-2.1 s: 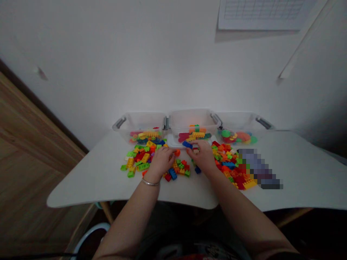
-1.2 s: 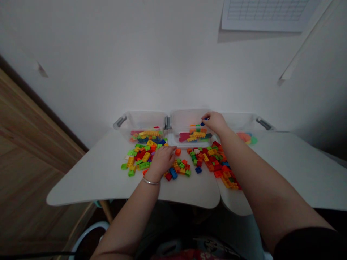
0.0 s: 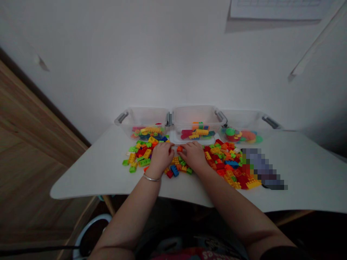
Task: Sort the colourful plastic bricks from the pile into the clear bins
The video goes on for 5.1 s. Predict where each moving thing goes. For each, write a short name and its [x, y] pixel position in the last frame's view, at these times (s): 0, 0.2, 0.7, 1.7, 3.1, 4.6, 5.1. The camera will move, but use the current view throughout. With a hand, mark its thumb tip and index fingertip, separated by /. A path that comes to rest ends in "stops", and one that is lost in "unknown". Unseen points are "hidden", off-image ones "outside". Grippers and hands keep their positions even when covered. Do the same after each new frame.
small orange brick: [180, 149] [180, 150] [181, 149] [197, 119] [184, 128] stops
small white brick: [199, 149] [199, 149] [199, 149] [199, 149] [197, 149] [199, 142] [216, 113]
right hand: [179, 152]/[181, 148] [180, 151]/[182, 148] [183, 150]/[182, 147] [197, 118]/[200, 118] [197, 153]/[194, 148] [199, 143]/[198, 138] [216, 116]/[217, 117]

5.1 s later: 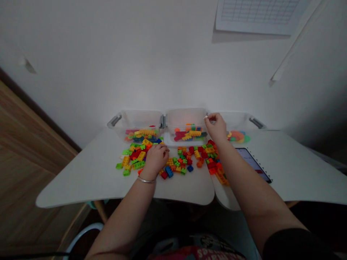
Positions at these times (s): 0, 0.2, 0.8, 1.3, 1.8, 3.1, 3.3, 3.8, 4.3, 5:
red brick: [191, 150] [191, 150] [191, 150] [191, 150] [192, 151] [199, 118] [199, 119] hidden hidden hidden
right hand: [206, 118]/[208, 119] [205, 121]/[205, 123] [207, 132]/[207, 129] [201, 152]/[201, 149] [192, 153]/[190, 149] [198, 120]/[200, 118] [198, 121]/[200, 118] [204, 121]/[203, 118] [216, 155]/[213, 150] [213, 158]/[211, 155]

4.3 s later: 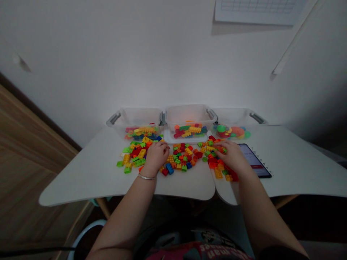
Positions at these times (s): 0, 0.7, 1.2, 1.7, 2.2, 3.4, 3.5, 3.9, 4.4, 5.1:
small green brick: hidden hidden [204, 151] [188, 161] [176, 146] [136, 122] hidden hidden hidden hidden
left hand: [167, 150]/[170, 150] [167, 149]/[170, 149] [171, 146]/[172, 147] [187, 157]/[187, 157] [177, 145]/[177, 146] [138, 120]/[136, 120] [138, 121]/[135, 117] [174, 151]/[175, 145] [186, 161]/[188, 153] [193, 159]/[196, 158]
right hand: [216, 151]/[214, 146] [214, 154]/[211, 151] [201, 153]/[200, 147] [189, 162]/[189, 156] [191, 163]/[190, 155] [192, 163]/[190, 156] [193, 162]/[191, 156] [203, 160]/[202, 156] [207, 160]/[205, 157] [197, 161]/[195, 156]

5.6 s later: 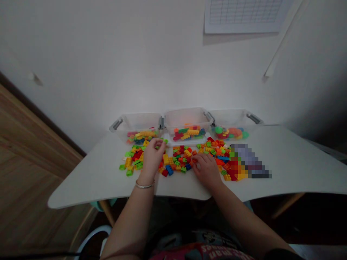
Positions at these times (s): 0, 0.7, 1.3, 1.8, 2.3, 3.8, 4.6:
small green brick: [165, 142] [135, 122] hidden hidden hidden hidden hidden
red brick: hidden hidden hidden [197, 157] [197, 156] [163, 131] [170, 121]
left hand: [164, 143]/[163, 143] [135, 124]/[133, 124] [137, 127]/[136, 126] [164, 141]/[165, 138] [193, 165]/[195, 161] [164, 133]/[163, 130] [173, 123]/[171, 121]
right hand: [195, 162]/[192, 158] [196, 162]/[193, 159] [198, 160]/[196, 154] [199, 162]/[197, 153] [200, 160]/[197, 154] [195, 161]/[195, 158] [194, 163]/[194, 158]

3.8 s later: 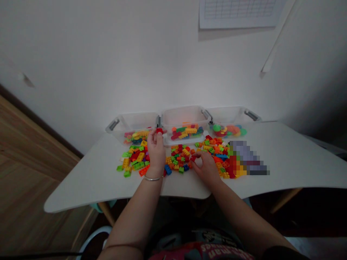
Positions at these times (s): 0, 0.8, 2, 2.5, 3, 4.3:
red brick: [159, 131] [167, 120] hidden hidden hidden hidden
red brick: hidden hidden [191, 161] [169, 125] [165, 120] hidden
left hand: [160, 133]/[159, 129] [170, 122]/[168, 120] [193, 160]/[192, 159] [171, 129]/[169, 124] [169, 122]/[165, 120] [193, 163]/[191, 161]
right hand: [192, 160]/[193, 157] [191, 162]/[191, 158] [192, 161]/[191, 159] [191, 162]/[191, 159] [192, 162]/[190, 160] [202, 161]/[196, 154]

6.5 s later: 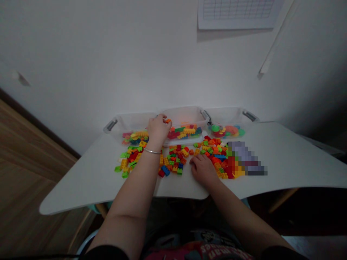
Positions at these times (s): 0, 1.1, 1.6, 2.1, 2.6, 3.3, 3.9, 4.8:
orange brick: hidden hidden hidden hidden [199, 153] [188, 151] stops
left hand: [169, 123]/[167, 118] [183, 156]/[183, 149] [183, 161]/[182, 153] [182, 161]/[181, 154] [182, 161]/[181, 154] [180, 160]/[179, 151] [179, 159]/[179, 149] [178, 158]/[178, 152]
right hand: [194, 165]/[191, 164] [194, 164]/[190, 160] [202, 160]/[204, 149] [201, 155]/[205, 145] [196, 153]/[197, 145] [188, 154]/[185, 143] [188, 154]/[183, 148] [187, 152]/[187, 147]

